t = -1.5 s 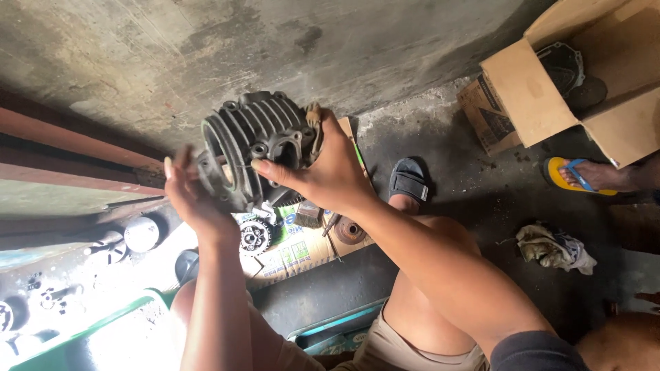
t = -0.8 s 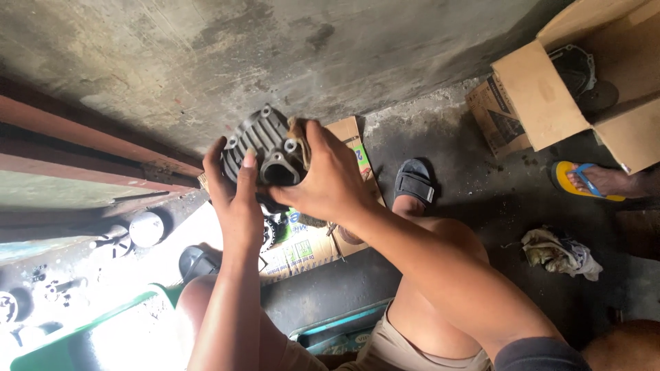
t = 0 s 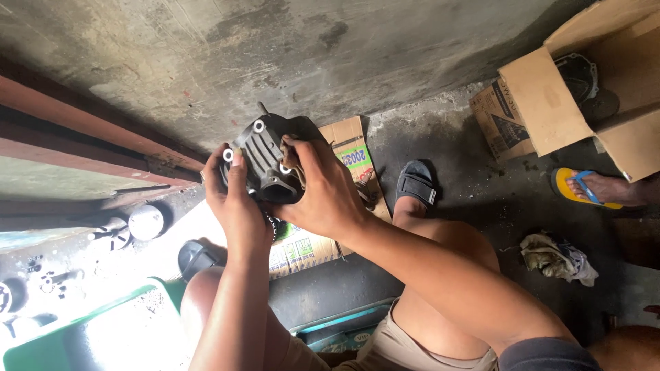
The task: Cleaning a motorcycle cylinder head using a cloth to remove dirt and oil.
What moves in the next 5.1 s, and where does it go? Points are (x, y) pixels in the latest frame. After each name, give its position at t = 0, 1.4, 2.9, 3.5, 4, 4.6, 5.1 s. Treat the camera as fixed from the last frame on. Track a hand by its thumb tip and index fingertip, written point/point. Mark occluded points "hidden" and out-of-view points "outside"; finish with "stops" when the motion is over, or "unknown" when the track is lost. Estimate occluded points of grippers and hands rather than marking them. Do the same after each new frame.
grey finned motorcycle cylinder head: (270, 160) (262, 172) (265, 177) (267, 177) (272, 182) (275, 183) (283, 180)
small dirty brown cloth: (290, 155) (288, 161) (291, 163) (297, 189) (287, 159) (294, 167) (326, 154)
left hand: (236, 156)/(223, 147) (246, 158)/(228, 150) (251, 159)/(237, 150) (253, 159)/(238, 152) (259, 162)/(245, 153) (259, 162)/(245, 154) (263, 163)/(250, 155)
right hand: (261, 202)/(284, 139) (286, 173)/(283, 170) (296, 169)/(290, 166) (299, 190)/(293, 188) (302, 171)/(289, 156) (297, 174)/(290, 165) (327, 154)/(326, 153)

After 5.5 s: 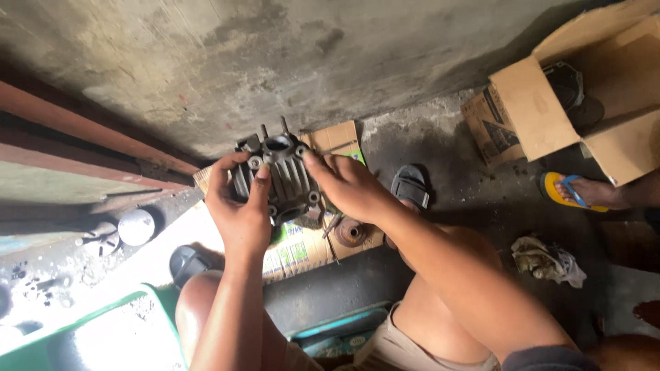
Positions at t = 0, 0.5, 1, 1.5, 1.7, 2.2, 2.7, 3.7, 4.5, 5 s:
grey finned motorcycle cylinder head: (277, 178) (282, 174) (281, 147) (290, 151) (284, 162) (279, 166) (293, 187) (319, 189) (310, 186) (298, 180)
small dirty brown cloth: (320, 154) (316, 149) (312, 143) (303, 175) (289, 194) (285, 196) (311, 147) (330, 152) (321, 151) (322, 152)
left hand: (263, 167)/(246, 156) (270, 170)/(255, 159) (265, 169)/(229, 147) (254, 157)/(267, 164) (249, 162)/(272, 144) (245, 159)/(267, 156) (272, 163)/(280, 166) (330, 173)/(307, 175) (333, 187)/(296, 181) (317, 186)/(276, 177)
right hand: (306, 159)/(313, 187) (267, 185)/(290, 160) (282, 179)/(309, 133) (297, 202)/(293, 155) (295, 209)/(276, 180) (290, 214)/(267, 178) (317, 153)/(308, 126) (324, 149)/(339, 154) (316, 148)/(324, 150) (327, 151)/(323, 145)

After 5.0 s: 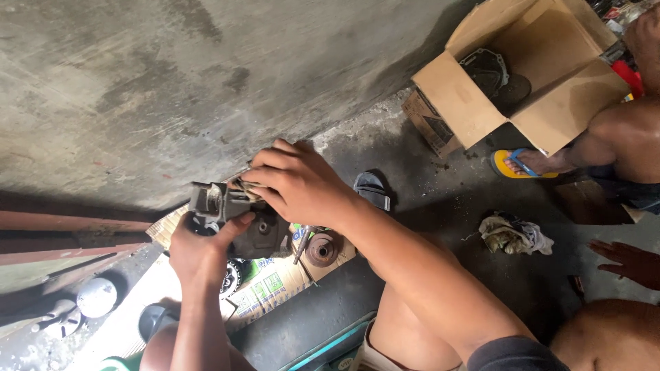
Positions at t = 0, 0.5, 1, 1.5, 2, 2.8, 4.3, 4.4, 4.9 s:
grey finned motorcycle cylinder head: (237, 218) (232, 223) (228, 222) (230, 221) (232, 222) (220, 225) (214, 224) stops
small dirty brown cloth: (247, 189) (265, 193) (258, 197) (253, 177) (240, 188) (227, 191) (232, 192) (231, 191) (247, 177)
left hand: (255, 221)/(215, 220) (266, 230)/(211, 221) (250, 229)/(200, 221) (215, 212)/(209, 213) (231, 212)/(221, 219) (221, 212)/(216, 224) (244, 231)/(185, 227) (244, 231)/(179, 226) (186, 218)/(197, 214)
right hand: (252, 187)/(248, 182) (243, 195)/(262, 193) (267, 199)/(251, 192) (252, 176)/(243, 170) (240, 188)/(240, 184) (223, 185)/(229, 184) (236, 193)/(237, 190) (235, 193)/(236, 189) (239, 173)/(245, 172)

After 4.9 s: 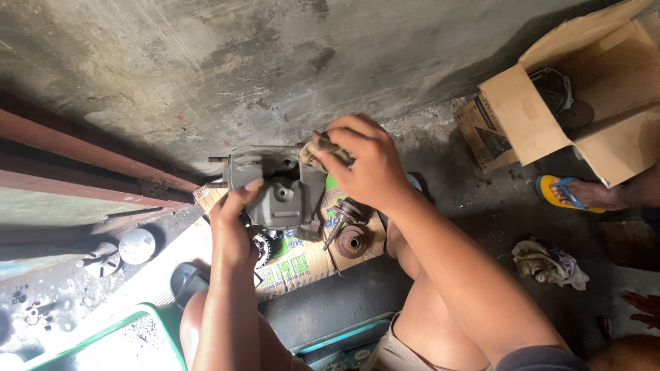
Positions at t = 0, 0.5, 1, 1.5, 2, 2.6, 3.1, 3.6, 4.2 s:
grey finned motorcycle cylinder head: (275, 189) (283, 189) (285, 188) (283, 189) (290, 184) (289, 190) (284, 185) (273, 186) (281, 185)
small dirty brown cloth: (321, 153) (307, 156) (311, 155) (328, 147) (341, 129) (316, 167) (306, 159) (301, 155) (293, 157)
left hand: (257, 182)/(258, 182) (274, 183)/(275, 190) (280, 183)/(271, 196) (271, 183)/(267, 188) (270, 177)/(279, 184) (294, 171)/(286, 191) (279, 175)/(277, 191) (275, 171)/(266, 183) (278, 171)/(274, 185)
right hand: (314, 148)/(320, 148) (300, 162)/(303, 140) (317, 150)/(309, 146) (302, 152)/(308, 144) (321, 123)/(326, 113) (307, 163)/(284, 141) (309, 140)/(327, 140) (309, 181)/(291, 167) (296, 155)/(301, 154)

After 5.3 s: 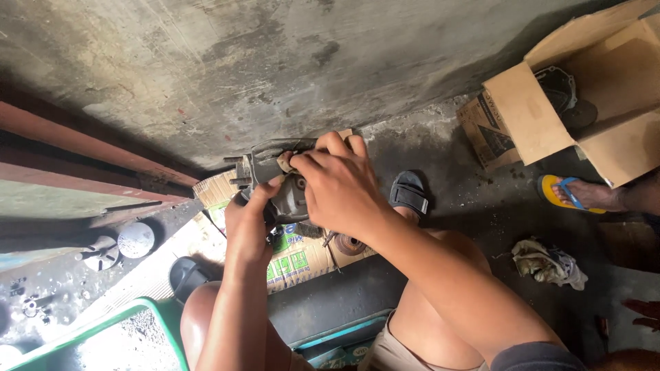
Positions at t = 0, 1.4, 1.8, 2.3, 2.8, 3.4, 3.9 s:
grey finned motorcycle cylinder head: (285, 182) (297, 189) (286, 178) (278, 186) (287, 188) (288, 185) (291, 182)
small dirty brown cloth: (290, 162) (303, 170) (292, 164) (288, 168) (311, 149) (302, 160) (309, 154)
left hand: (289, 168)/(278, 184) (302, 175)/(292, 187) (290, 167)/(288, 185) (283, 170)/(269, 184) (284, 172)/(277, 179) (284, 171)/(280, 189) (286, 173)/(282, 186)
right hand: (309, 180)/(291, 167) (330, 186)/(307, 169) (301, 174)/(296, 165) (293, 169)/(282, 161) (300, 160)/(312, 113) (305, 154)/(290, 121) (304, 149)/(305, 134)

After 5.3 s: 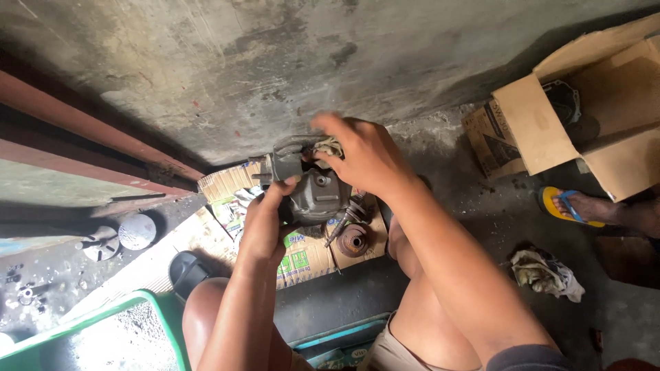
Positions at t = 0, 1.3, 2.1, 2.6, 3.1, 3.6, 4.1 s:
grey finned motorcycle cylinder head: (309, 182) (288, 171) (283, 171) (291, 172) (300, 179) (308, 180) (277, 167)
small dirty brown cloth: (327, 150) (321, 147) (320, 122) (335, 138) (338, 140) (347, 142) (314, 128)
left hand: (299, 173)/(298, 183) (262, 175)/(280, 178) (250, 172)/(276, 172) (260, 176)/(285, 174) (276, 181)/(285, 179) (277, 181)/(291, 181) (240, 156)/(283, 155)
right hand: (318, 156)/(315, 125) (318, 154)/(313, 150) (340, 128)/(324, 120) (350, 127)/(336, 131) (327, 136)/(328, 128) (345, 128)/(338, 131) (325, 148)/(310, 130)

